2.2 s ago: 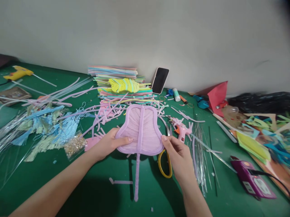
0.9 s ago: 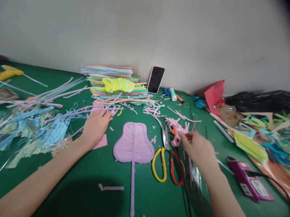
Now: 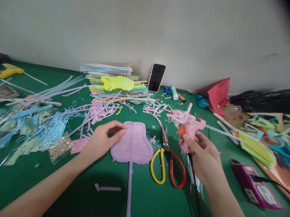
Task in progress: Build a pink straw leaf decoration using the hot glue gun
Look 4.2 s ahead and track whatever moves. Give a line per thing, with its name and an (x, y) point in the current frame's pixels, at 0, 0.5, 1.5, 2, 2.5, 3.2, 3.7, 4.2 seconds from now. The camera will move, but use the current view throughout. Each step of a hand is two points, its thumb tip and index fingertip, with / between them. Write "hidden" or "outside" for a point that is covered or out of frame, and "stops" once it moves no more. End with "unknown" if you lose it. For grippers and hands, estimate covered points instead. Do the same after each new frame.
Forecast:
pink hot glue gun: (190, 125) (177, 135) (178, 158) (180, 162) (178, 168) (171, 170) (167, 166) (167, 167)
tiny pink pipe cleaner piece: (126, 128) (146, 122) (124, 148) (123, 150) (121, 149) (123, 151) (127, 153) (127, 152)
left hand: (126, 131)/(126, 132) (148, 124)/(144, 127) (122, 146)/(123, 146) (123, 152)/(123, 149) (120, 150)/(121, 150) (124, 152)/(121, 148) (126, 153)/(125, 150) (126, 151)/(126, 150)
right hand: (183, 135)/(189, 132) (169, 142)/(174, 143) (161, 162)/(165, 170) (159, 166)/(166, 181) (161, 169)/(162, 177) (154, 172)/(155, 174) (153, 170)/(155, 180) (153, 171)/(158, 184)

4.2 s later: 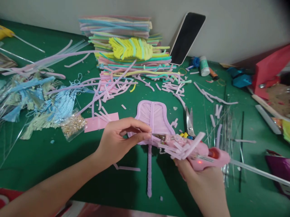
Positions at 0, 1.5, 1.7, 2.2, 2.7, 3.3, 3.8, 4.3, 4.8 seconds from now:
pink hot glue gun: (202, 155) (199, 153) (205, 146) (202, 117) stops
left hand: (149, 134)/(150, 133) (149, 135)/(150, 133) (148, 133)/(148, 132) (156, 138)/(162, 131) (149, 139)/(166, 136) (151, 134)/(162, 136) (151, 134)/(160, 137) unknown
right hand: (179, 156)/(186, 171) (176, 156)/(183, 171) (181, 143)/(187, 156) (208, 115)/(218, 136) (176, 138)/(176, 141) (167, 135)/(170, 125) (167, 135)/(170, 125) (171, 135)/(172, 128) (158, 139)/(153, 138)

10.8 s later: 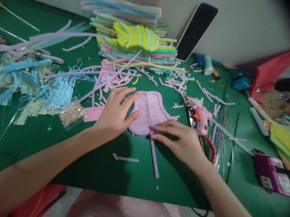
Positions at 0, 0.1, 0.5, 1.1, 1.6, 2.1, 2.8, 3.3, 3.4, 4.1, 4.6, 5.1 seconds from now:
pink leaf-shaped fan with stem: (150, 116) (149, 118) (147, 116) (190, 59) (192, 71) (168, 82) (170, 83) (151, 111) (153, 113) (151, 106) (153, 114) (152, 109)
left hand: (139, 111)/(141, 100) (137, 106)/(135, 90) (135, 91)/(130, 88) (163, 78)/(159, 79) (148, 94)/(152, 77) (153, 74)/(153, 81) (154, 79)/(151, 82) (153, 84)/(148, 85) (155, 88)/(149, 89) (151, 85)/(155, 93) (148, 81)/(140, 88) (146, 86)/(147, 91)
right hand: (156, 134)/(154, 128) (160, 132)/(160, 119) (167, 123)/(167, 109) (231, 72)/(216, 59) (227, 84)/(214, 70) (168, 119)/(161, 108) (211, 105)/(186, 102) (185, 106)/(169, 105) (180, 105)/(166, 106) (158, 100)/(150, 107) (186, 111)/(174, 106) (176, 140)/(179, 135)

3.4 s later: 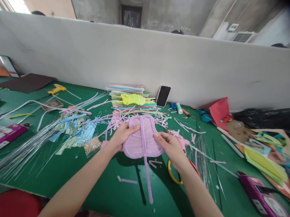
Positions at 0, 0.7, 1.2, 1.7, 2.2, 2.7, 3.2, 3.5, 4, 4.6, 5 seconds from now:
pink leaf-shaped fan with stem: (143, 140) (142, 136) (144, 141) (144, 139) (145, 138) (143, 138) (142, 135) (143, 135) (142, 133) (137, 129) (138, 132)
left hand: (142, 127)/(141, 128) (140, 126)/(145, 129) (139, 124)/(137, 127) (139, 126)/(141, 128) (140, 126)/(141, 128) (137, 125)/(136, 126) (136, 122)/(132, 125) (136, 122)/(131, 125) (135, 121)/(131, 124) (130, 118)/(128, 119) (133, 119)/(128, 123)
right hand: (154, 134)/(151, 136) (145, 133)/(142, 137) (159, 137)/(156, 136) (155, 154)/(155, 149) (156, 150)/(153, 151) (229, 148)/(229, 152) (159, 153)/(160, 162) (146, 152)/(149, 154) (177, 148)/(175, 159) (174, 158)/(172, 159) (174, 149)/(173, 143)

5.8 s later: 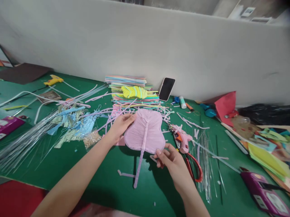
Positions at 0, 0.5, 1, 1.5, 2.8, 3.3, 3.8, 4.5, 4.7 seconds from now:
pink leaf-shaped fan with stem: (145, 135) (144, 148) (143, 149) (144, 149) (144, 149) (144, 150) (146, 152) (148, 154) (148, 154)
long pink pipe cleaner: hidden (96, 113) (96, 113) (96, 113) (135, 123) (123, 149) (129, 157) (122, 172) (106, 185)
left hand: (138, 115)/(136, 122) (140, 131)/(134, 136) (138, 125)/(138, 127) (134, 122)/(133, 123) (135, 121)/(132, 124) (132, 133)/(128, 136) (135, 139)/(131, 142) (131, 151)/(131, 149) (129, 149)/(133, 146)
right hand: (156, 149)/(159, 150) (157, 153)/(160, 163) (158, 155)/(162, 166) (165, 155)/(165, 159) (147, 126)/(145, 127) (144, 127)/(144, 128) (146, 128)/(142, 130) (145, 131)/(143, 131) (145, 131)/(143, 131)

